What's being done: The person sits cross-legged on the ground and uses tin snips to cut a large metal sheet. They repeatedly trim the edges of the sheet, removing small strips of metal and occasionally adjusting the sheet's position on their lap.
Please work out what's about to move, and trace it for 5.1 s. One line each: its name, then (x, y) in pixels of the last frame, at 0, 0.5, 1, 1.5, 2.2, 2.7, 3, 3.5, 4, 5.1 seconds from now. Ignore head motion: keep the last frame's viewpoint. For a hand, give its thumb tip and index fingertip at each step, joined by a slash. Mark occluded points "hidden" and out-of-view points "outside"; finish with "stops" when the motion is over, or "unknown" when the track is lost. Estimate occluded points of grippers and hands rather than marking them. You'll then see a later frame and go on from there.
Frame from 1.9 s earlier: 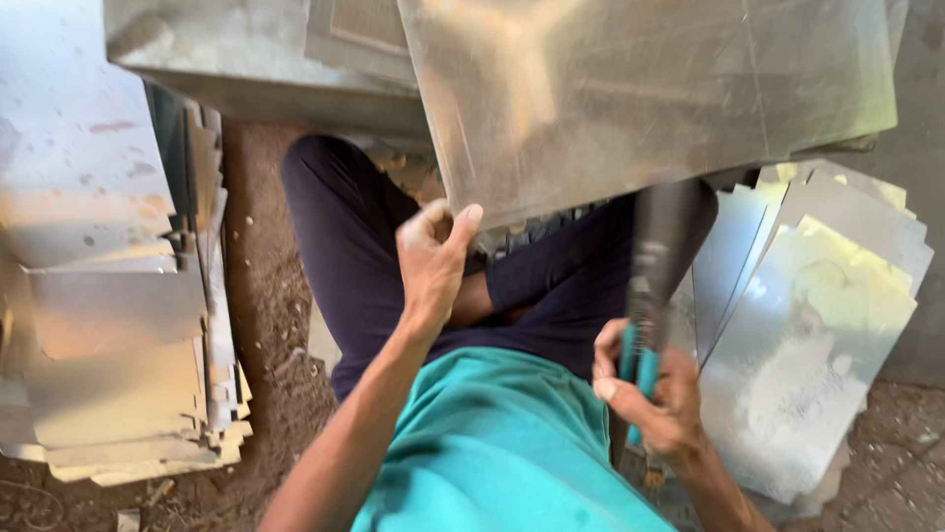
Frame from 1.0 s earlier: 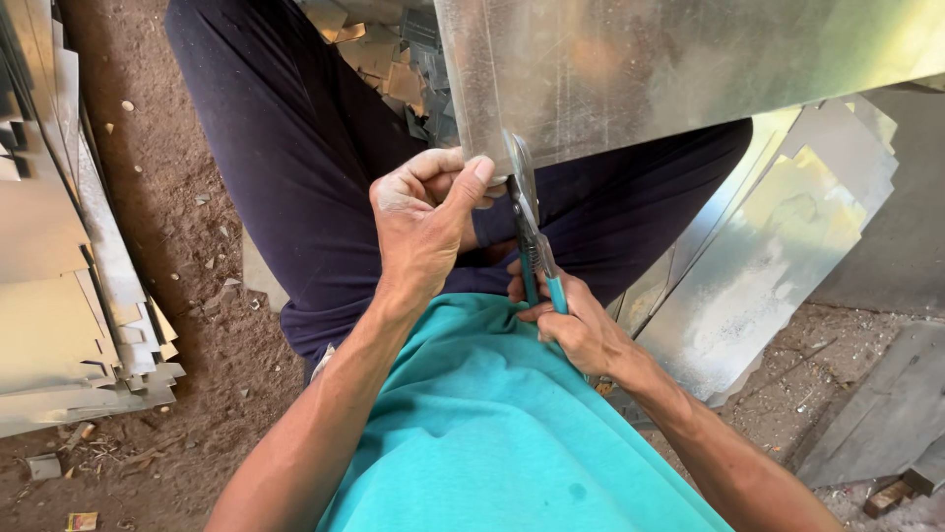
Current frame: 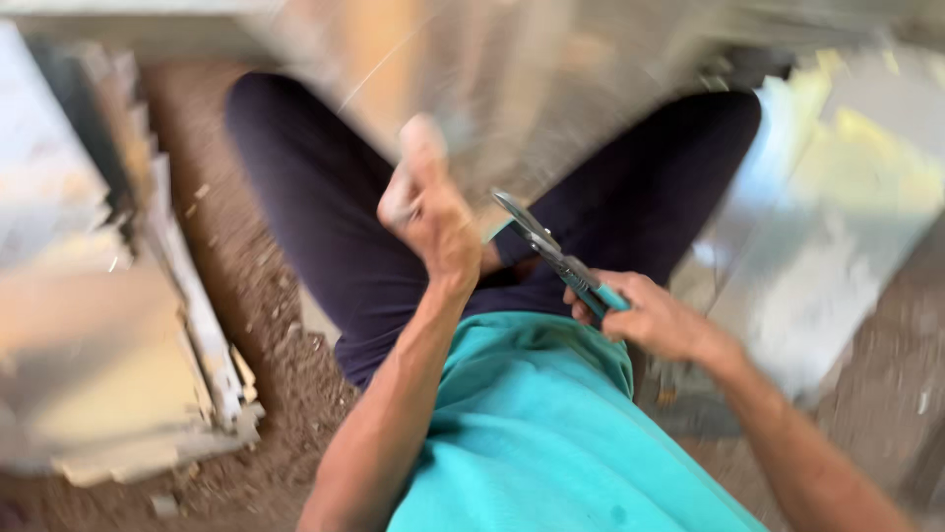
tin snips with teal handles: (558, 259) (601, 222) (600, 216) (599, 212) (591, 240) (582, 256) (530, 248) (510, 222) (550, 247) (583, 195)
shiny scratched metal sheet: (495, 74) (414, 80) (414, 89) (414, 94) (352, 72) (420, 101) (591, 83) (580, 96) (580, 100) (395, 86)
left hand: (427, 125)/(450, 145) (584, 147)/(583, 138) (582, 152)/(578, 140) (578, 152)/(576, 140) (572, 123)/(564, 113) (272, 140)/(284, 124) (445, 168)/(444, 159) (448, 176)/(450, 171) (446, 74)/(449, 123) (571, 129)/(555, 112)
right hand: (602, 326)/(569, 307) (583, 303)/(561, 262) (588, 298)/(569, 273) (586, 300)/(568, 274) (596, 304)/(595, 288) (581, 333)/(572, 331) (551, 337)/(522, 307) (532, 311)/(512, 292) (571, 320)/(562, 311) (556, 263)/(554, 267)

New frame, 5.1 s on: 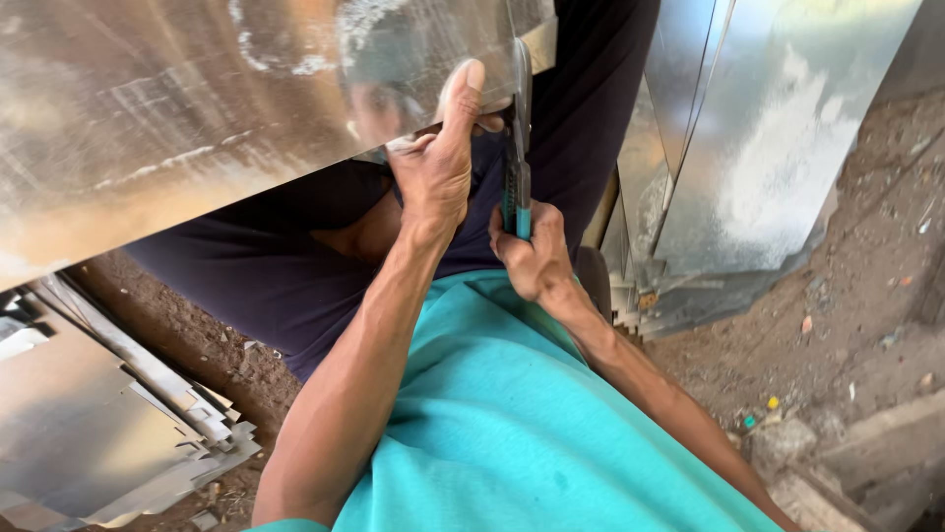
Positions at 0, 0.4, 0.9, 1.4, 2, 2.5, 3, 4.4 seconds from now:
tin snips with teal handles: (518, 155) (561, 190) (548, 201) (431, 220) (411, 206) (544, 203) (511, 179) (462, 235)
shiny scratched metal sheet: (251, 96) (209, 93) (218, 115) (426, 46) (378, 64) (210, 115) (247, 121) (422, 73)
left hand: (474, 88)/(456, 68) (511, 71)/(486, 57) (59, 239)/(121, 187) (317, 206)/(319, 186) (267, 179)/(278, 187) (401, 120)/(395, 158) (451, 106)/(452, 87) (310, 200)/(314, 192)
right hand: (505, 239)/(505, 243) (560, 263)/(560, 253) (560, 280)/(557, 282) (477, 315)/(448, 278) (458, 289)/(459, 284) (548, 286)/(522, 250) (517, 280)/(491, 234) (501, 318)/(487, 298)

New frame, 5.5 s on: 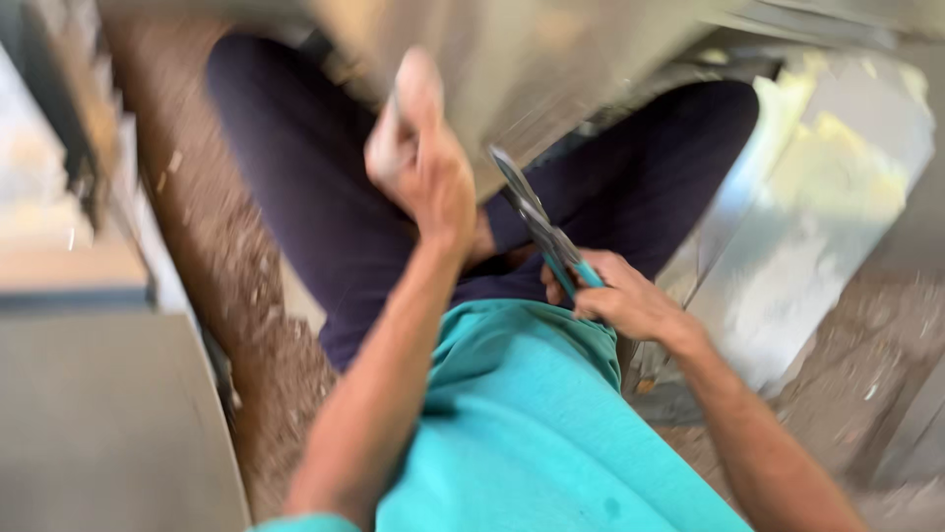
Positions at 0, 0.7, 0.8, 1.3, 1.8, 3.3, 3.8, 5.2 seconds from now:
tin snips with teal handles: (543, 229) (607, 188) (606, 187) (591, 224) (570, 231) (548, 221) (524, 234) (573, 224)
shiny scratched metal sheet: (509, 71) (432, 46) (433, 44) (401, 21) outside hidden hidden hidden
matte grey metal sheet: hidden hidden hidden hidden outside outside outside (417, 40)
left hand: (416, 61)/(441, 104) (589, 117)/(580, 107) (591, 118)/(581, 103) (548, 119)/(537, 105) (566, 141)/(551, 136) (400, 15)/outside (449, 144)/(439, 122) (435, 108)/(449, 171)
right hand: (575, 292)/(550, 279) (592, 268)/(573, 230) (598, 266)/(577, 238) (627, 276)/(629, 268) (575, 302)/(569, 296) (563, 289)/(550, 280) (551, 318)/(518, 287) (593, 304)/(562, 268)

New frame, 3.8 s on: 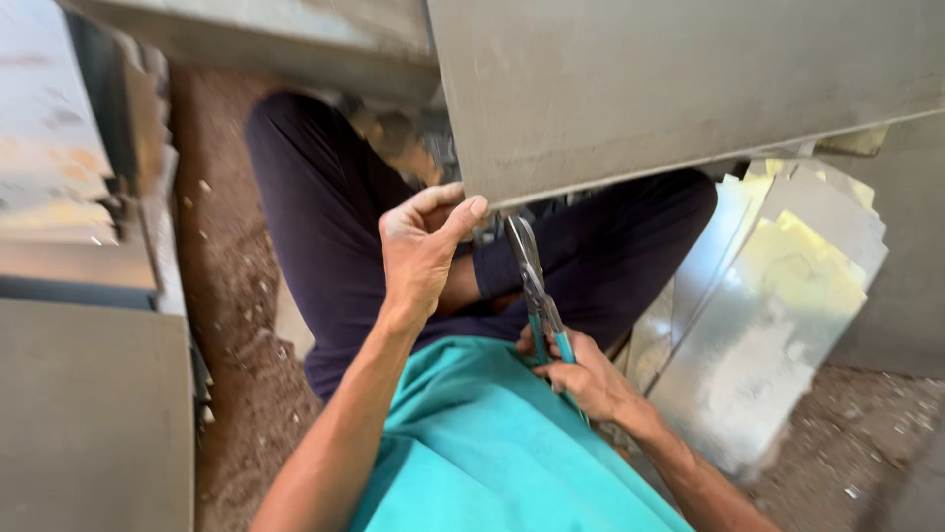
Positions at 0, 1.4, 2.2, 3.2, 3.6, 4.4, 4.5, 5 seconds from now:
tin snips with teal handles: (537, 296) (582, 294) (620, 271) (594, 303) (538, 282) (566, 292) (592, 314) (609, 269)
matte grey metal sheet: (672, 81) (469, 132) (444, 140) (537, 145) (630, 173) (618, 179) (525, 160) (424, 150)
left hand: (483, 207)/(478, 190) (475, 181)/(480, 232) (610, 215)/(605, 212) (400, 166)/(408, 180) (498, 217)/(498, 215) (516, 140)/(517, 171) (527, 172)/(519, 212) (603, 199)/(601, 199)
right hand: (553, 374)/(527, 344) (594, 368)/(570, 333) (602, 340)/(589, 324) (583, 373)/(571, 367) (539, 362)/(518, 324) (583, 371)/(566, 354) (598, 372)/(579, 348) (586, 335)/(576, 296)

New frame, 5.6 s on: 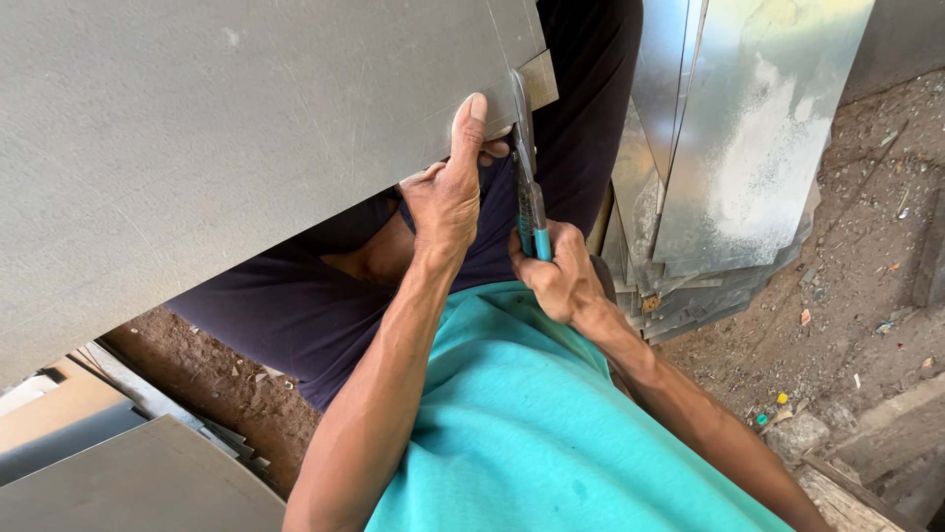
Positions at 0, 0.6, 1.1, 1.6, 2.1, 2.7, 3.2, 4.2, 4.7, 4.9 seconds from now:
tin snips with teal handles: (529, 177) (552, 181) (494, 229) (405, 245) (416, 238) (541, 196) (534, 174) (482, 243) (421, 231) (425, 222)
matte grey metal sheet: (244, 133) (195, 136) (351, 82) (409, 94) (427, 97) (234, 136) (268, 127) (368, 89) (396, 103) (398, 100)
left hand: (480, 117)/(483, 109) (417, 163)/(422, 152) (185, 236)/(208, 237) (300, 225)/(294, 208) (277, 184)/(295, 205) (445, 131)/(461, 126) (478, 123)/(484, 115) (270, 212)/(277, 201) (320, 208)/(321, 197) (329, 218)/(329, 207)
right hand: (527, 266)/(523, 264) (565, 266)/(561, 263) (524, 310)/(510, 305) (451, 338)/(421, 301) (458, 320)/(463, 319) (542, 288)/(512, 248) (547, 271)/(525, 249) (520, 329)/(495, 304) (465, 328)/(438, 286) (475, 310)/(463, 298)

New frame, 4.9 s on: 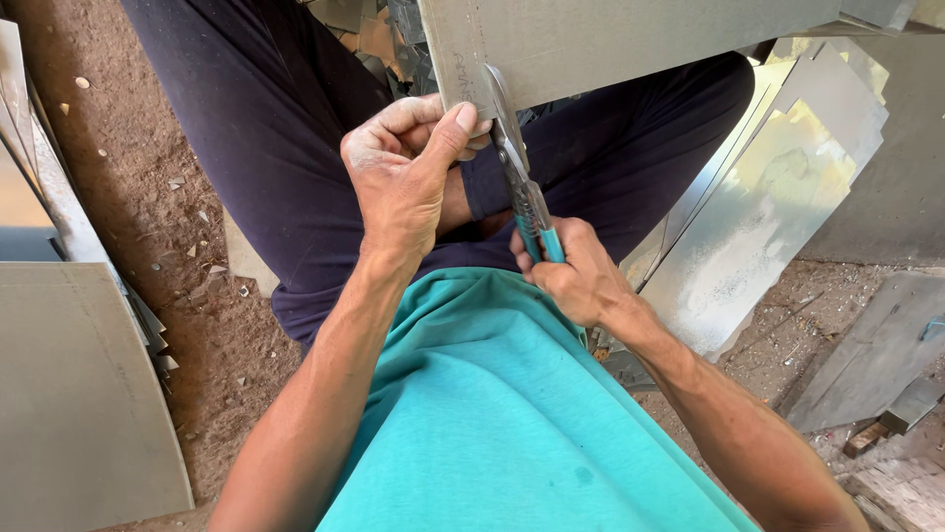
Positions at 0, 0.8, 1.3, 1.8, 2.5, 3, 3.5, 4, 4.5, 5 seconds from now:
tin snips with teal handles: (520, 174) (598, 191) (598, 155) (583, 177) (581, 206) (582, 199) (564, 208) (486, 203) (490, 178) (528, 209)
matte grey metal sheet: (591, 41) (380, 20) (386, 12) outside outside hidden hidden hidden hidden hidden
matte grey metal sheet: hidden hidden hidden hidden outside outside outside outside outside (461, 9)
left hand: (460, 127)/(459, 118) (584, 85)/(579, 84) (601, 76)/(593, 68) (542, 61)/(512, 62) (547, 48)/(524, 23) outside (306, 12)/outside (403, 116)/(403, 98) (422, 121)/(421, 118) (386, 21)/(421, 94)
right hand: (539, 273)/(524, 260) (574, 274)/(555, 231) (580, 246)/(561, 211) (606, 238)/(615, 221) (565, 262)/(558, 258) (560, 266)/(551, 258) (549, 274)/(541, 265) (504, 300)/(465, 263) (510, 270)/(494, 258) (551, 281)/(521, 256)

